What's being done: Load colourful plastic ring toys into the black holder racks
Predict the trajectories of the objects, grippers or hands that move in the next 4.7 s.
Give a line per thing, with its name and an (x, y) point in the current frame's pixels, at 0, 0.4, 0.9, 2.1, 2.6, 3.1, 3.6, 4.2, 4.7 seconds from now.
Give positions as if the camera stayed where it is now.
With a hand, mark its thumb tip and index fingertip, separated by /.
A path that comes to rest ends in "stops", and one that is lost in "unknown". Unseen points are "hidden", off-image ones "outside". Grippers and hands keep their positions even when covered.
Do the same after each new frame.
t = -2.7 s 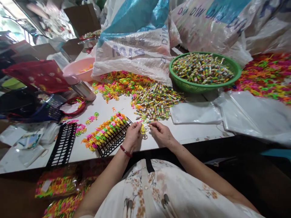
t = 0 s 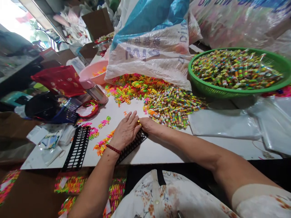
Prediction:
black rack loaded with toys: (126, 145) (124, 146) (125, 143) (104, 133) stops
pink and yellow ring toy: hidden hidden hidden (148, 102) (138, 106) (145, 140) (149, 143) (151, 140) (150, 145)
striped candy tube: hidden hidden hidden (171, 132) (168, 137) (156, 137) (157, 142) (155, 142) (160, 138)
striped candy tube: hidden hidden hidden hidden hidden (161, 140) (161, 142) (161, 145) (166, 143)
left hand: (140, 127)/(139, 117) (141, 129)/(136, 116) (120, 143)/(120, 128) (151, 97)/(146, 98) (139, 101)/(136, 105) (145, 132)/(143, 135) (149, 134)/(148, 138) (150, 132)/(149, 138) (143, 106)/(143, 109)

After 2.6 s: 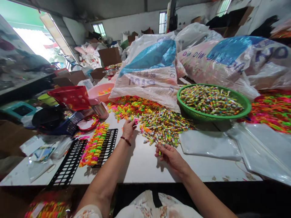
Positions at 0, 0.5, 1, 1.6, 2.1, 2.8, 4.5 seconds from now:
pink and yellow ring toy: (135, 123) (139, 154) (142, 157) (144, 155) (144, 161) stops
striped candy tube: (160, 151) (149, 152) (149, 156) (148, 156) (152, 152) stops
green and yellow ring toy: hidden hidden hidden hidden hidden (139, 126) (128, 133)
striped candy tube: hidden (153, 154) (153, 157) (153, 160) (158, 159) (157, 163) (154, 128)
left hand: (137, 119)/(133, 122) (139, 145)/(138, 149) (143, 148)/(142, 152) (144, 146)/(143, 153) (139, 123)/(140, 126) (140, 131)/(141, 132) (130, 129)/(131, 133)
right hand: (159, 146)/(157, 146) (146, 155)/(145, 154) (147, 160)/(146, 158) (147, 159)/(145, 158) (156, 160)/(150, 151) (154, 160)/(148, 159) (146, 129)/(145, 127)

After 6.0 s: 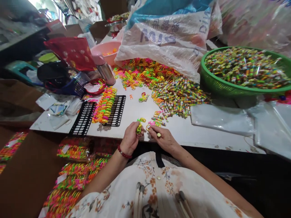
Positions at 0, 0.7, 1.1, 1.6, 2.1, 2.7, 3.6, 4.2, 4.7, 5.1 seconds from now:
green and yellow ring toy: (140, 127) (146, 125) (146, 126) (146, 126) (131, 121) (136, 124) stops
striped candy tube: (150, 129) (151, 128) (150, 129) (149, 130) (138, 128) (144, 121) (144, 124) stops
red, yellow and green ring toy: (144, 97) (144, 97) (144, 97) (144, 97) (144, 97) (144, 97) (141, 103) (145, 117) (147, 116) (149, 116)
striped candy tube: (158, 135) (159, 134) (161, 132) (156, 135) hidden hidden (156, 106) (147, 120) (153, 115) (153, 117)
left hand: (142, 121)/(140, 126) (145, 122)/(144, 127) (145, 123)/(144, 128) (143, 124)/(142, 129) (129, 123)/(127, 123) (133, 124)/(131, 126) (141, 98)/(140, 103) (145, 109)/(145, 114) (146, 110)/(144, 116) unknown
right hand: (149, 131)/(147, 131) (149, 129)/(149, 135) (150, 128)/(150, 135) (146, 131)/(153, 139) (138, 128)/(134, 125) (146, 120)/(143, 118) (152, 108)/(153, 107) (148, 121)/(142, 113) (151, 117)/(152, 122) (151, 117)/(153, 123)

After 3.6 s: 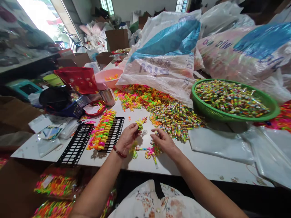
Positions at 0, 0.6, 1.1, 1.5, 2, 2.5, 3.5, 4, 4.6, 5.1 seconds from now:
green and yellow ring toy: (135, 151) (135, 151) (135, 151) (135, 151) (135, 151) (135, 151) (135, 151) (135, 151) (135, 151) (130, 139)
striped candy tube: (142, 149) (142, 149) (142, 149) (142, 149) (142, 149) (142, 149) (142, 149) (142, 149) (142, 149) (135, 140)
red, yellow and green ring toy: (139, 127) (144, 144) (146, 142) (147, 141) (148, 144) (142, 142) (115, 145) (116, 146) (111, 148) (113, 147)
striped candy tube: (155, 131) (146, 148) (152, 143) (152, 144) (153, 147) (146, 147) hidden hidden hidden hidden
left hand: (140, 124)/(139, 127) (144, 136)/(144, 141) (145, 138)/(143, 143) unknown
right hand: (151, 134)/(151, 132) (147, 148)/(141, 140) (150, 144)/(151, 150) (150, 144)/(152, 151) (150, 148)/(157, 157) (145, 150)/(146, 152) (112, 152)/(113, 153) (114, 152)/(112, 152) (146, 150)/(146, 151) (135, 143)/(132, 144)

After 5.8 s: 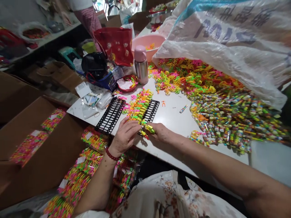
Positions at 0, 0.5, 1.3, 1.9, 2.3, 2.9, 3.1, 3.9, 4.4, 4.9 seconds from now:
black rack loaded with toys: (143, 110) (143, 110) (146, 112) (145, 114) (145, 115) (143, 113) (143, 113) (144, 115) (144, 114) (147, 117)
pink and yellow ring toy: (180, 144) (180, 144) (180, 144) (180, 144) (176, 143) (151, 127) (148, 129) (144, 133) stops
striped candy tube: hidden hidden hidden (185, 157) (185, 150) hidden hidden hidden hidden hidden
left hand: (136, 132)/(144, 128) (136, 133)/(144, 128) (143, 135)/(147, 129) (152, 139)/(153, 133) (149, 141)/(151, 135) (137, 138)/(143, 129) (137, 137)/(143, 129) (145, 139)/(149, 128) (145, 137)/(147, 130) (195, 133)/(197, 130)
right hand: (148, 134)/(146, 134) (148, 134)/(145, 134) (144, 136)/(140, 134) (200, 151)/(200, 154) (186, 153)/(188, 155) (145, 131)/(146, 132) (145, 132)/(144, 134) (144, 136)/(142, 135) (194, 147)/(191, 139) (204, 145)/(197, 139)

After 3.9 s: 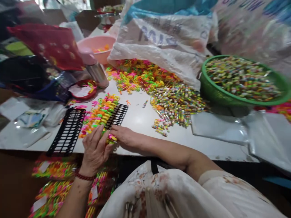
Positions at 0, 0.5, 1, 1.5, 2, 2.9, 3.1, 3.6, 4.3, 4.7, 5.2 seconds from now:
lime green and yellow ring toy: hidden hidden hidden (158, 81) (156, 99) (172, 123) (173, 123) (170, 125) (167, 125) (165, 126) (171, 124)
striped candy tube: hidden hidden hidden (178, 134) (176, 123) (174, 121) (175, 121) (173, 124) (171, 126) (171, 128) hidden
striped candy tube: hidden hidden hidden (184, 137) (184, 123) (186, 124) (186, 124) (181, 136) (181, 128) (180, 133) (178, 132)
small candy wrapper: (145, 104) (145, 104) (145, 104) (145, 104) (145, 104) (145, 104) (145, 104) (145, 104) (145, 104) (145, 104) (152, 109)
left hand: (112, 142)/(111, 130) (112, 140)/(112, 132) (152, 121)/(154, 118) (158, 87)/(160, 85) (158, 99)/(151, 100) (172, 116)/(166, 118) (172, 117)/(165, 118) (169, 117)/(163, 120) (165, 118)/(161, 121) (157, 113)/(156, 118) (154, 106)/(154, 108)
right hand: (112, 139)/(110, 139) (157, 133)/(154, 127) (164, 129)/(159, 126) (179, 136)/(175, 136) (179, 124)/(177, 127) (176, 121)/(171, 119) (176, 122)/(171, 121) (175, 124)/(173, 127) (170, 126)/(166, 126) (172, 129)/(168, 127) (180, 129)/(172, 118)

